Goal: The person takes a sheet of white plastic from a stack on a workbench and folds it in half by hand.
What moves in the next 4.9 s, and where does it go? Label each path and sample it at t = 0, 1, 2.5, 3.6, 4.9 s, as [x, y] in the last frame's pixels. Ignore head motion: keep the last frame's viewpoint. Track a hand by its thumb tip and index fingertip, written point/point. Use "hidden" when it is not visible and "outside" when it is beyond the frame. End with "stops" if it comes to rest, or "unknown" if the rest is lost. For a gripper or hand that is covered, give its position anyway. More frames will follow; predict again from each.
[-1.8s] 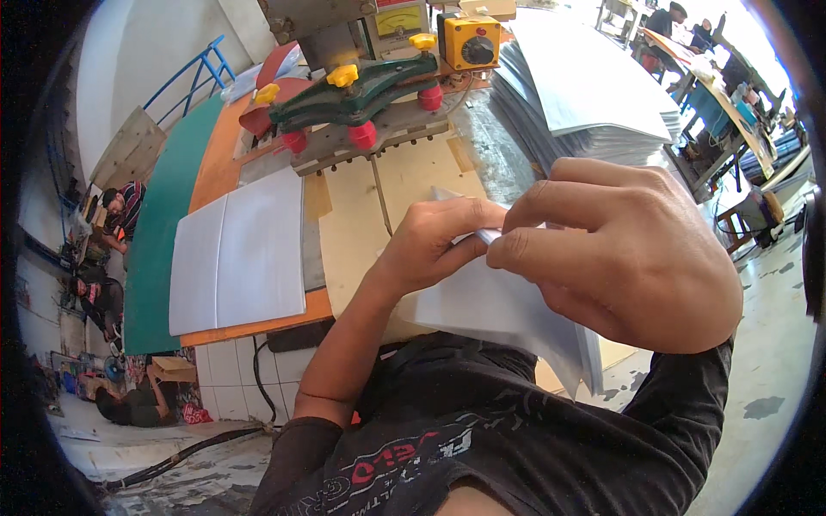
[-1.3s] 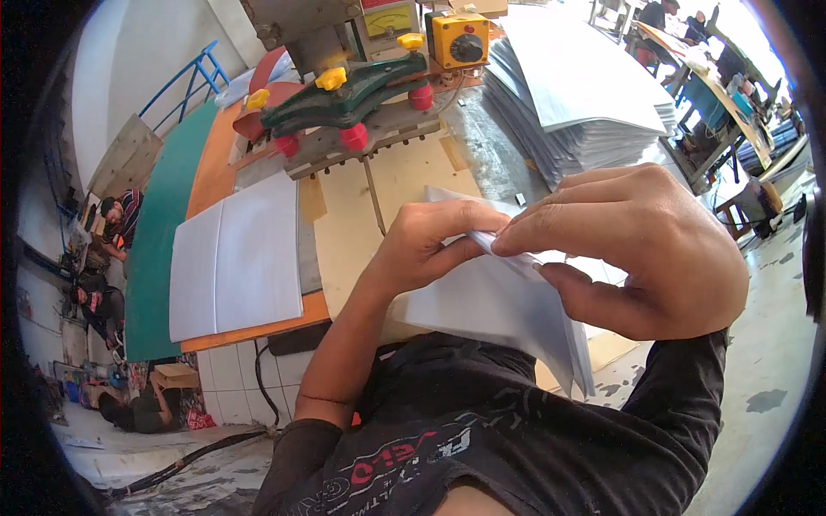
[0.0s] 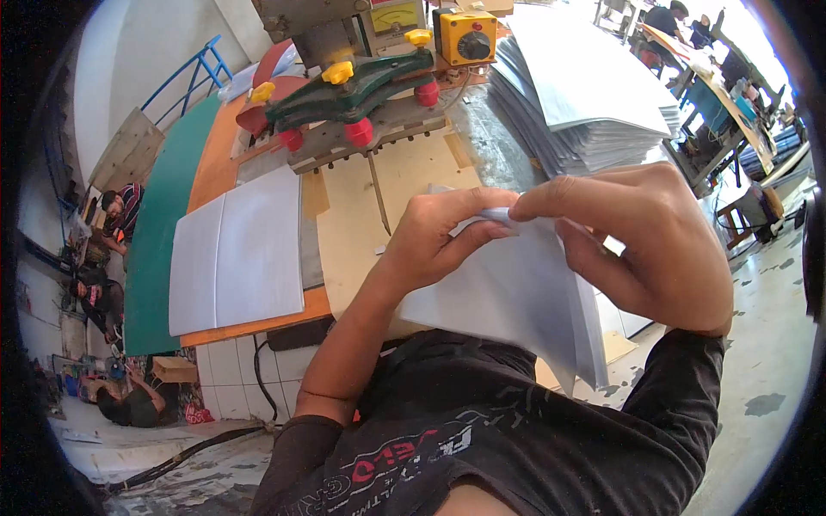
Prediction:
white creased plastic sheet: [514, 286] [486, 259] [428, 253] [442, 199] [397, 165]
left hand: [501, 230]/[509, 197] [504, 239]/[437, 124] [396, 128]/[405, 109] [370, 160]/[362, 122] [233, 203]/[237, 185]
right hand: [588, 222]/[542, 207] [484, 144]/[469, 121] [472, 371]/[469, 197] [584, 192]/[584, 173] [605, 49]/[592, 49]

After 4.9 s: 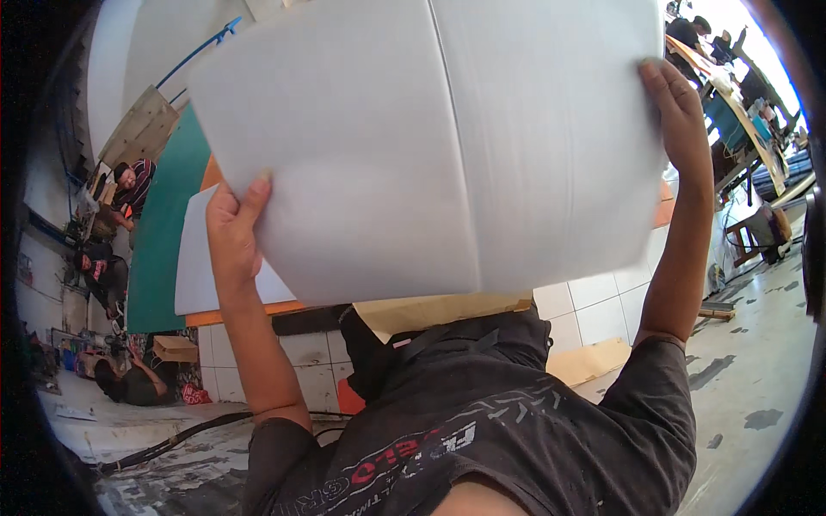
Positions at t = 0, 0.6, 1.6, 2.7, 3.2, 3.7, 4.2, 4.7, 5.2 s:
white creased plastic sheet: [452, 148] [419, 164] [236, 240] [249, 240] [260, 234] stops
left hand: [262, 174]/[266, 157] [233, 186]/[236, 169] [156, 235]/[153, 235] [251, 210]/[242, 191] [252, 208]/[242, 190] unknown
right hand: [647, 63]/[632, 60] [616, 96]/[598, 104] [428, 280]/[414, 257] [471, 281]/[461, 276] [638, 144]/[642, 125] [666, 148]/[675, 121] [695, 154]/[691, 141] [696, 152]/[694, 140] [693, 147]/[692, 137]

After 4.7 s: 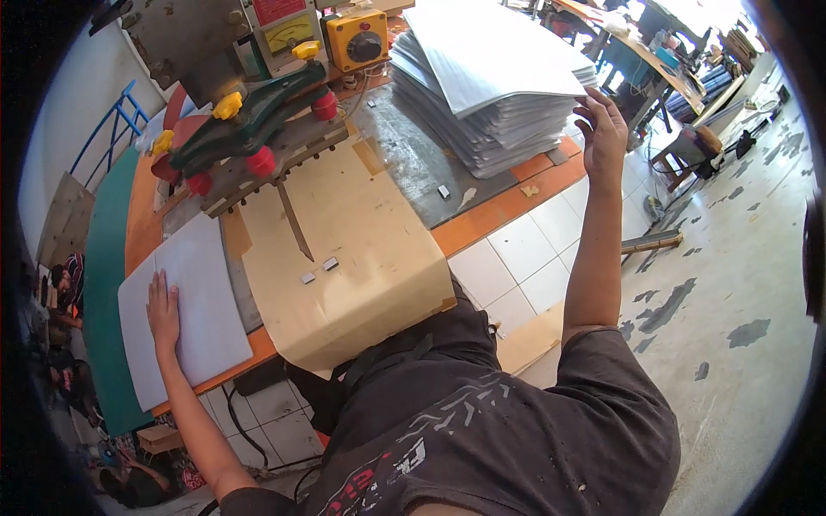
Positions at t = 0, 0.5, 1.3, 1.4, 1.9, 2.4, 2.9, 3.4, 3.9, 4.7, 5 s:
white creased plastic sheet: [490, 54] [488, 55] [484, 55] [481, 56] [503, 94] [500, 103] [507, 132] [493, 152] [540, 168] [242, 268] [180, 345]
right hand: [592, 98]/[587, 86] [587, 94]/[584, 84] [579, 87]/[573, 77] [581, 87]/[575, 78] [610, 118]/[613, 106] [592, 122]/[592, 108] [598, 155]/[600, 144] [567, 218]/[554, 184] [675, 198]/[680, 175] [463, 288]/[449, 220] [297, 340]/[245, 325]

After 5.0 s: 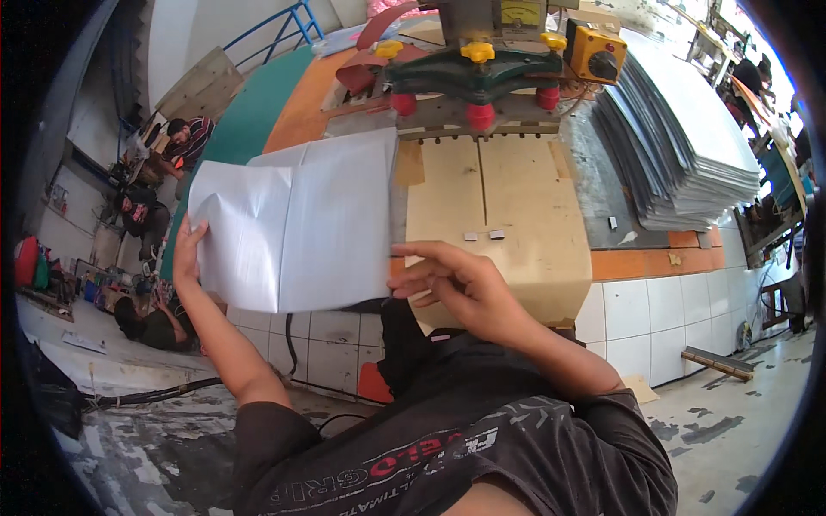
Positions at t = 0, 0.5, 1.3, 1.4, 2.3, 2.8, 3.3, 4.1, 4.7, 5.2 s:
white creased plastic sheet: [290, 232] [283, 209] [347, 201] stops
white creased plastic sheet: [690, 103] [690, 103] [690, 103] [690, 103] [694, 108] [700, 130] [699, 128] [692, 124] [700, 132] [702, 138]
left hand: [206, 216]/[200, 198] [214, 182]/[210, 170] [296, 188]/[294, 169] [298, 187]/[295, 169] [296, 187]/[289, 169] [298, 186]/[291, 173] [297, 186]/[290, 174] [298, 186]/[288, 168] stops
right hand: [445, 283]/[407, 246] [502, 306]/[472, 272] [551, 307]/[522, 278] [604, 272]/[586, 238] [753, 156]/[761, 169] [754, 201]/[753, 190] [754, 214]/[753, 191] [748, 208]/[749, 192] [762, 213]/[763, 200] [756, 212]/[760, 194]

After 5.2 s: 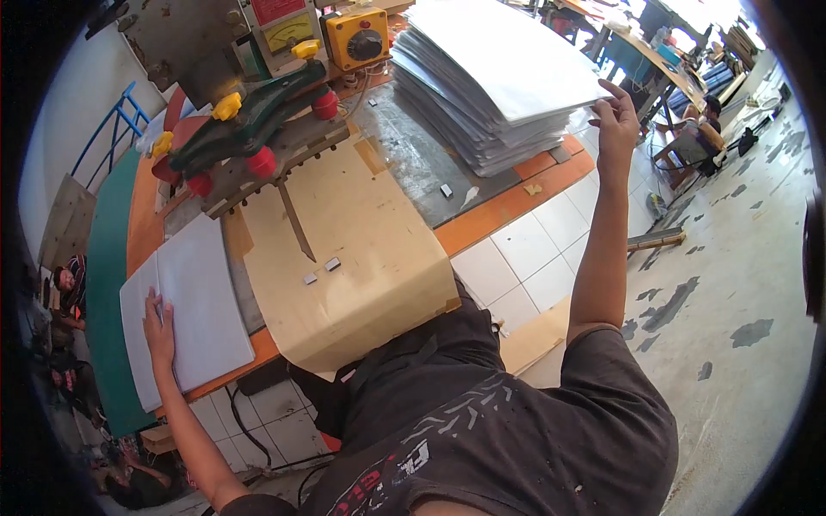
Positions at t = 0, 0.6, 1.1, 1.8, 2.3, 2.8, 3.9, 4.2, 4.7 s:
white creased plastic sheet: [511, 59] [498, 49] [548, 64] [539, 114] [456, 150] [375, 232] [365, 261] [367, 264] [368, 273]
left hand: [166, 300]/[151, 285] [165, 300]/[150, 285] [147, 297]/[136, 283] [475, 283]/[472, 262] [359, 286]/[353, 265] [256, 286]/[257, 278] [241, 307]/[236, 293] [236, 322]/[230, 312] [237, 336]/[227, 325]
right hand: [605, 99]/[603, 81] [539, 99]/[515, 71] [634, 26]/[625, 9] [719, 73]/[713, 58] [637, 146]/[633, 127] [545, 250]/[530, 215] [511, 218]/[506, 204] [516, 233]/[517, 212] [519, 238]/[525, 201]

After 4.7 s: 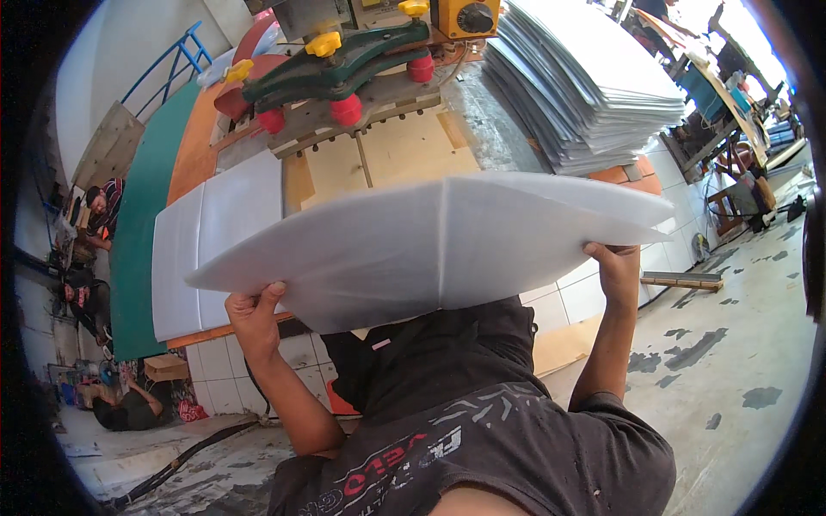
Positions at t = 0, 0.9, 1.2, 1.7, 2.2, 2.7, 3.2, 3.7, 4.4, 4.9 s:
white creased plastic sheet: [439, 245] [433, 233] [430, 237] [416, 245] [419, 243] [415, 244] [424, 237] [421, 230] [405, 242] [402, 233]
left hand: [278, 283]/[269, 269] [295, 253]/[294, 242] [296, 256]/[296, 243] [299, 259]/[302, 248] [297, 261]/[300, 251] [297, 262]/[299, 251] [293, 261]/[301, 257] [291, 260]/[292, 245] [272, 269]/[266, 250] [256, 272]/[253, 252]
right hand: [584, 244]/[595, 210] [565, 200]/[573, 200] [525, 212]/[563, 181] [465, 252]/[467, 222] [506, 211]/[541, 178] [509, 240]/[508, 241] [349, 305]/[343, 287] [385, 267]/[372, 249] [515, 180]/[544, 170] [562, 175]/[555, 190]

